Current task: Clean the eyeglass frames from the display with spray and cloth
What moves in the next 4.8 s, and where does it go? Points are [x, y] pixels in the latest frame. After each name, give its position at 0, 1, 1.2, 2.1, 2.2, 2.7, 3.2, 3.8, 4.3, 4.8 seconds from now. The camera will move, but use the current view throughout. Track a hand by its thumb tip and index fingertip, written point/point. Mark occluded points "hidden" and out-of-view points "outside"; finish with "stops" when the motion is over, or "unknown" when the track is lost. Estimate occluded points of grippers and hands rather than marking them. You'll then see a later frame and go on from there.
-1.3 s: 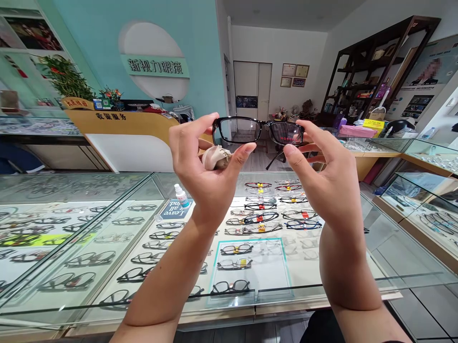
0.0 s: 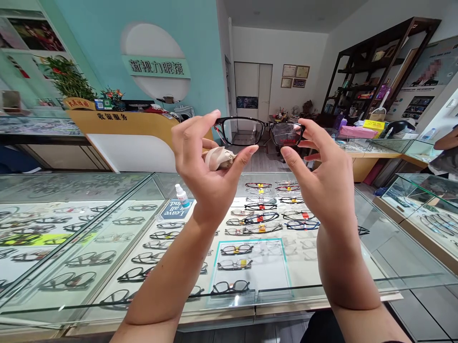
black rectangular eyeglasses with red tag: [266, 131] [262, 130] [260, 131] [267, 135] [269, 136] [273, 140] [275, 151] [271, 150] [261, 140] [269, 149]
beige cleaning cloth: [218, 158] [222, 155] [218, 158] [227, 157] [230, 157] [231, 156] [234, 161] [235, 160] [239, 159] [243, 160]
left hand: [262, 152]/[221, 114] [255, 145]/[219, 109] [252, 148]/[209, 111] [258, 154]/[228, 115] [261, 157]/[231, 118] [264, 156]/[237, 116] [273, 173]/[249, 121] [271, 161]/[247, 128] [274, 148]/[263, 157] [274, 155]/[263, 159]
right hand: [285, 152]/[293, 119] [289, 149]/[298, 119] [287, 150]/[297, 121] [320, 131]/[306, 127] [323, 133]/[307, 124] [317, 137]/[302, 128] [279, 149]/[272, 152] [276, 151]/[273, 156] [264, 154]/[260, 154] [272, 152]/[277, 154]

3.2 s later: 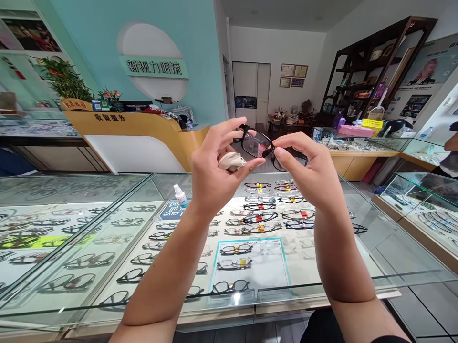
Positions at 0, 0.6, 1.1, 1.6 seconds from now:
black rectangular eyeglasses with red tag: [272, 151] [268, 150] [258, 139] [266, 149]
beige cleaning cloth: [231, 161] [232, 161] [236, 159] [240, 160]
left hand: [269, 173]/[245, 121] [268, 161]/[244, 128] [270, 148]/[260, 157] [271, 155]/[260, 158]
right hand: [276, 149]/[269, 152] [273, 150]/[270, 156] [261, 154]/[257, 154] [269, 151]/[274, 153]

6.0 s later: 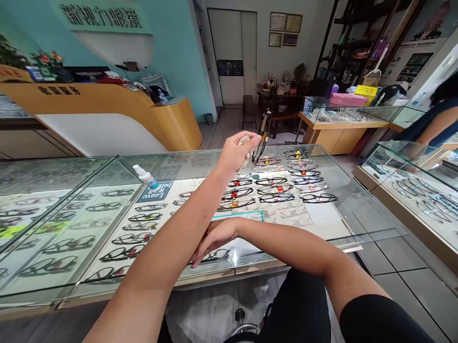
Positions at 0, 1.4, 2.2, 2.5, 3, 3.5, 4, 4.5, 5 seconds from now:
black round eyeglasses with yellow tag: [262, 136] [218, 171] [223, 175] [224, 176] [220, 171] [221, 172] [223, 172] [226, 173] [219, 166]
beige cleaning cloth: [244, 146] [193, 181] [198, 181] [198, 182] [194, 180] [197, 181] [198, 181] [201, 182] [191, 178]
left hand: [264, 137]/[258, 142] [216, 171]/[216, 175] [224, 179]/[219, 179] [225, 179]/[220, 180] [219, 173]/[217, 177] [222, 176]/[219, 178] [225, 178]/[221, 179] [227, 179]/[222, 181] [215, 170]/[214, 174]
right hand: [189, 264]/[183, 257] [221, 181]/[227, 183] [222, 183]/[229, 186] [226, 185]/[232, 186] [233, 176]/[237, 177] [248, 158]/[249, 155] [230, 175]/[240, 156] [240, 176]/[240, 155] [241, 177]/[237, 170]

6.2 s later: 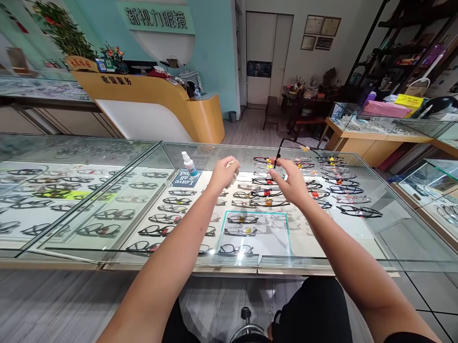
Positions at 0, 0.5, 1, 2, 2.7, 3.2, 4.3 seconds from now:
black round eyeglasses with yellow tag: [282, 153] [280, 154] [279, 155] [280, 154] [267, 166] [261, 172] [274, 163]
small spray bottle with white nozzle: [189, 163] [189, 163] [190, 160] [193, 154] [243, 166] [247, 168] [198, 158]
left hand: [238, 166]/[238, 168] [227, 159]/[231, 162] [181, 154]/[193, 158] [204, 155]/[198, 152] [240, 152]/[248, 167] [249, 158]/[250, 169] [207, 163]/[201, 158]
right hand: [270, 170]/[267, 163] [268, 172]/[266, 165] [268, 173]/[266, 165] [270, 171]/[266, 164] [267, 171]/[255, 174] [262, 175]/[250, 182] [275, 162]/[264, 166]

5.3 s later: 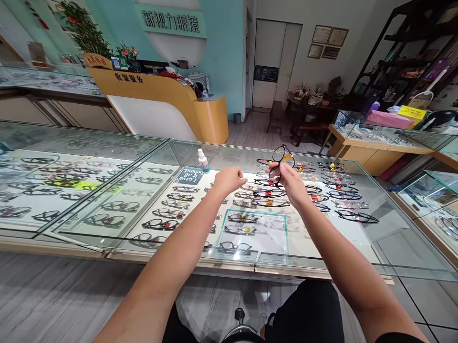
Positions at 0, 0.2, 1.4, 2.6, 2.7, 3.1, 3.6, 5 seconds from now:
black round eyeglasses with yellow tag: [278, 164] [277, 165] [278, 165] [272, 167] [272, 167] [268, 171] [264, 175] [266, 174]
beige cleaning cloth: [240, 177] [241, 177] [241, 165] [244, 170] [241, 171] [247, 174] [248, 169] [260, 168]
left hand: [245, 180]/[241, 179] [244, 185]/[239, 180] [237, 153]/[234, 157] [239, 150]/[238, 155] [240, 150]/[237, 154] [246, 149]/[238, 157] [249, 150]/[241, 159] [270, 165]/[263, 170]
right hand: [279, 163]/[269, 168] [279, 164]/[268, 168] [279, 164]/[269, 169] [273, 169]/[263, 173] [272, 169]/[262, 174] [267, 173]/[258, 178] [263, 178]/[258, 188] [266, 178]/[258, 187]

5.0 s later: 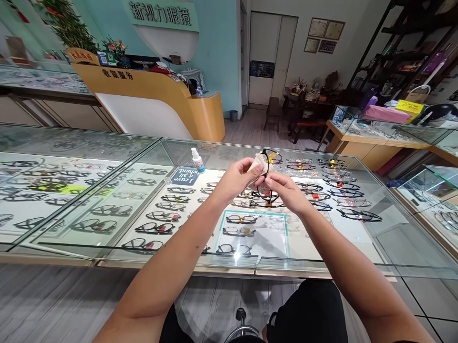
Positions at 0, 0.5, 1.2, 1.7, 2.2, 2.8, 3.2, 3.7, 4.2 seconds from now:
beige cleaning cloth: [258, 169] [264, 168] [261, 173] [260, 173] [256, 177] [260, 176] [259, 178] [259, 177] [265, 170]
left hand: [269, 164]/[261, 170] [271, 175]/[260, 174] [262, 163]/[260, 177] [270, 178]/[263, 171] [270, 169]/[255, 176] [273, 175]/[263, 172] [263, 162]/[259, 176] [272, 175]/[262, 175] [267, 168]/[263, 172]
right hand: [265, 178]/[256, 188] [266, 180]/[258, 191] [267, 182]/[261, 194] [271, 177]/[265, 191] [265, 182]/[259, 196] [270, 177]/[265, 190] [265, 182]/[260, 193] [268, 181]/[260, 195] [273, 176]/[266, 191]

